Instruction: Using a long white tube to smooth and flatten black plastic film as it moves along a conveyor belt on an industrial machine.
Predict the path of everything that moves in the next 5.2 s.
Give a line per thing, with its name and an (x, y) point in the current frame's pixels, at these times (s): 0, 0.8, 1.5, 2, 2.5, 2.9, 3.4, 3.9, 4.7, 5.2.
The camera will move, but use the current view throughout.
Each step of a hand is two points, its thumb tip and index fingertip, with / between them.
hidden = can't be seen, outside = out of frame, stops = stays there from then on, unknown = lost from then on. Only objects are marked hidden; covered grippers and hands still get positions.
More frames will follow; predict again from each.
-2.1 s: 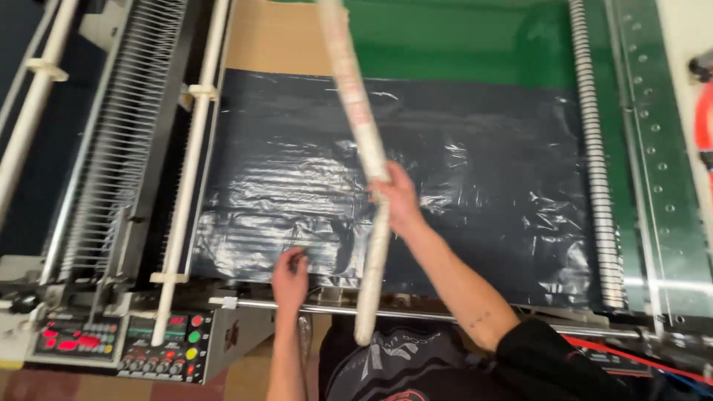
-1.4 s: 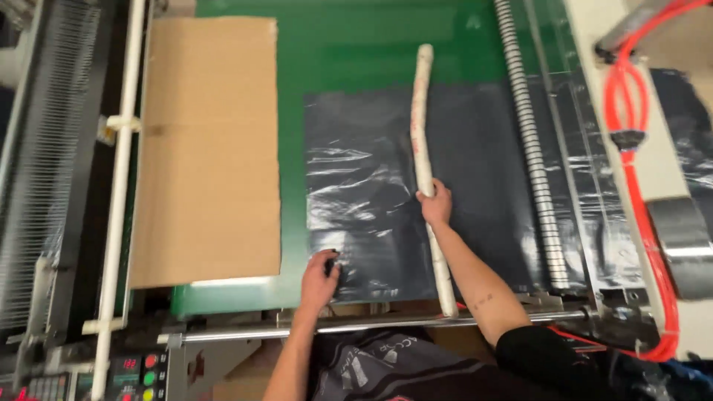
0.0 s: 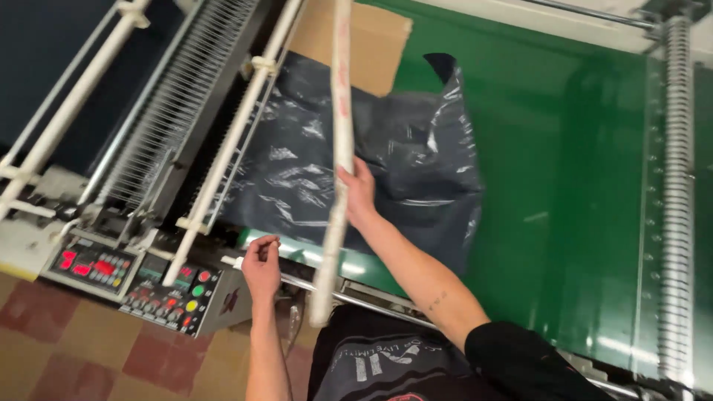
long white tube: (344, 156) (552, 210) (564, 223) (407, 156) (351, 170) (607, 227) (526, 178) (297, 174) (605, 230) (445, 172)
black plastic film sheets: (356, 167) (396, 169) (397, 180) (411, 193) (411, 193) (405, 183) (416, 181) (416, 181) (403, 179) (402, 197)
left hand: (273, 243)/(274, 237) (441, 288)/(447, 262) (434, 306)/(439, 282) (340, 252)/(343, 236) (256, 240)/(263, 224) (356, 201)/(340, 182) (470, 284)/(477, 276) (262, 257)/(263, 247) (415, 218)/(400, 197) (387, 257)/(390, 254)
right hand: (341, 168)/(350, 157) (541, 220)/(560, 211) (544, 245)/(571, 233) (408, 147)/(418, 132) (348, 166)/(355, 161) (583, 235)/(608, 230) (521, 192)/(518, 182) (295, 158)/(300, 143) (591, 233)/(608, 227) (443, 181)/(444, 163)

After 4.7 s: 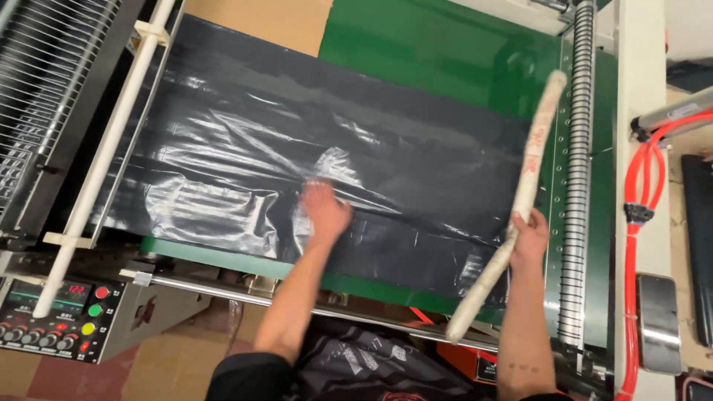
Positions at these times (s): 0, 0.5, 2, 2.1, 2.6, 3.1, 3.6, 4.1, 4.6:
long white tube: (522, 209) (370, 161) (473, 189) (433, 175) (159, 182) (447, 187) (477, 196) (236, 169) (364, 197)
black plastic film sheets: (323, 173) (303, 209) (303, 209) (303, 209) (303, 209) (363, 185) (355, 185) (364, 204) (359, 191)
left hand: (347, 206)/(329, 185) (316, 253)/(319, 248) (401, 272)/(402, 246) (382, 284)/(387, 261) (112, 314)/(122, 292) (252, 246)/(249, 240) (403, 286)/(404, 272) (190, 297)/(192, 289) (230, 257)/(233, 250)
right hand: (510, 212)/(525, 206) (369, 171)/(369, 151) (469, 197)/(473, 191) (433, 183)/(434, 174) (158, 175)/(168, 157) (423, 201)/(434, 198) (467, 201)/(477, 195) (237, 163)/(246, 157) (359, 189)/(362, 186)

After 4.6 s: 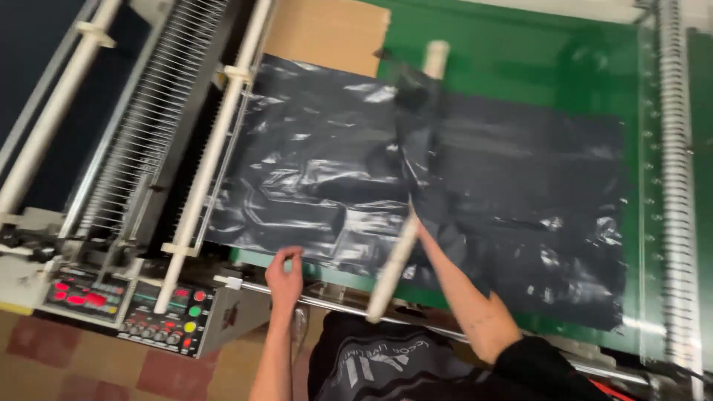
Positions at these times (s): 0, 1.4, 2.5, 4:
long white tube: (417, 200) (273, 190) (469, 179) (562, 216)
left hand: (296, 255)/(299, 250) (240, 306)/(239, 297) (402, 274)/(412, 264) (480, 272)/(484, 261)
right hand: (412, 193)/(415, 190) (272, 185)/(276, 183) (469, 181)/(470, 175) (557, 219)/(568, 214)

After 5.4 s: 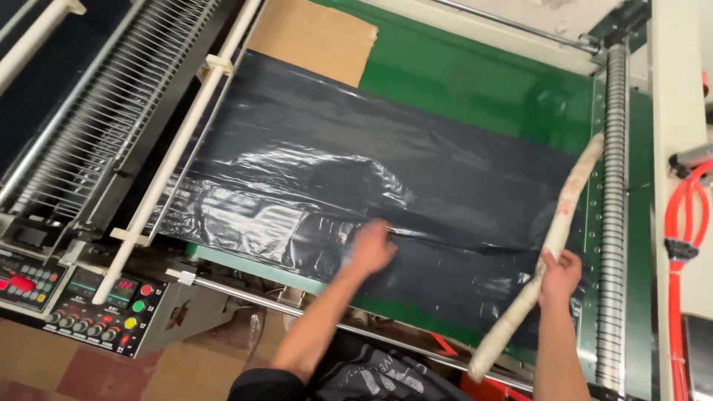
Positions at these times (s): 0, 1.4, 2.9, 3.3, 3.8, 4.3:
long white tube: (549, 254) (479, 225) (324, 178) (499, 231) (404, 199) (286, 149)
black plastic film sheets: (379, 200) (396, 202) (411, 208) (427, 205) (516, 228) (527, 252)
left hand: (393, 248)/(391, 232) (281, 205)/(265, 192) (242, 250)/(240, 242) (400, 266)/(401, 241) (332, 278)/(330, 262) (216, 294)/(215, 284)
right hand: (541, 248)/(559, 249) (466, 228)/(476, 225) (315, 188)/(324, 178) (482, 235)/(497, 234) (394, 207)/(409, 201) (277, 161)/(287, 145)

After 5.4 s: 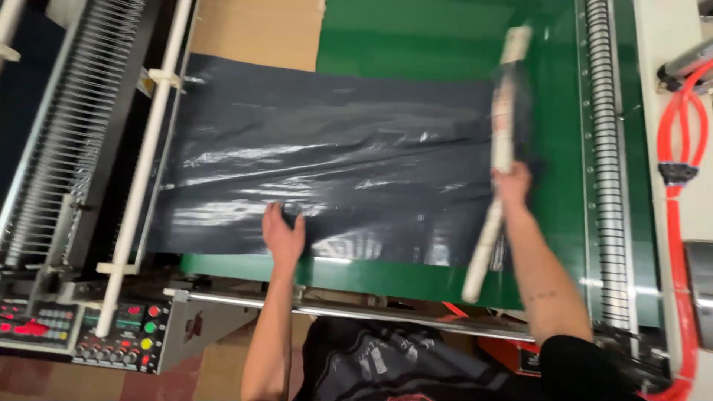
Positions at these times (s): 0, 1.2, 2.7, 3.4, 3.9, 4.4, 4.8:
long white tube: (502, 167) (220, 191) (542, 177) (274, 165) (203, 199) (544, 201) (456, 177)
black plastic film sheets: (340, 167) (335, 200) (358, 178) (395, 182) (395, 182) (367, 176) (360, 179)
left hand: (301, 218)/(282, 203) (172, 335)/(174, 329) (353, 216)/(331, 197) (221, 301)/(216, 289) (170, 305)/(167, 300) (369, 243)/(374, 229) (392, 288)/(403, 272)
right hand: (488, 168)/(501, 163) (217, 191)/(219, 175) (531, 176)/(546, 169) (277, 174)/(279, 159) (203, 201)/(206, 190) (538, 193)/(550, 189) (450, 183)/(464, 169)

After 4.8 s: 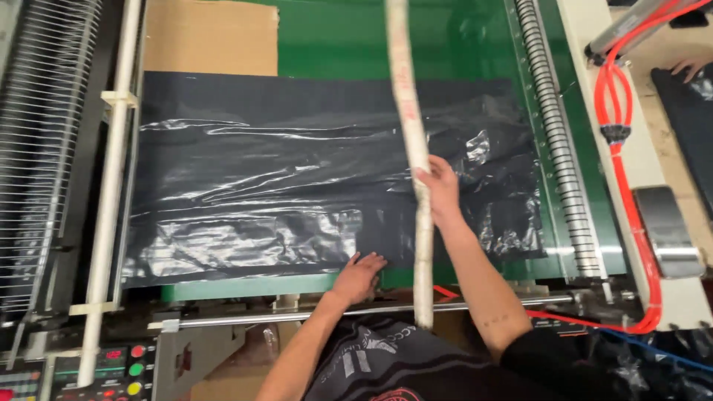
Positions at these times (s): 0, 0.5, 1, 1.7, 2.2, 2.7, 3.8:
long white tube: (420, 165) (175, 191) (333, 178) (432, 153) (162, 224) (376, 176) (166, 230)
black plastic film sheets: (332, 178) (336, 194) (345, 178) (331, 179) (356, 198) (345, 189) (364, 200)
left hand: (376, 279)/(384, 263) (192, 333)/(194, 320) (241, 294)/(244, 284) (371, 277)/(362, 246) (212, 345)/(203, 342) (284, 275)/(281, 265) (192, 357)/(187, 349)
right hand: (416, 172)/(426, 157) (175, 194)/(174, 172) (316, 189)/(324, 173) (429, 158)/(434, 147) (158, 226)/(157, 205) (369, 184)/(372, 173) (162, 230)/(165, 211)

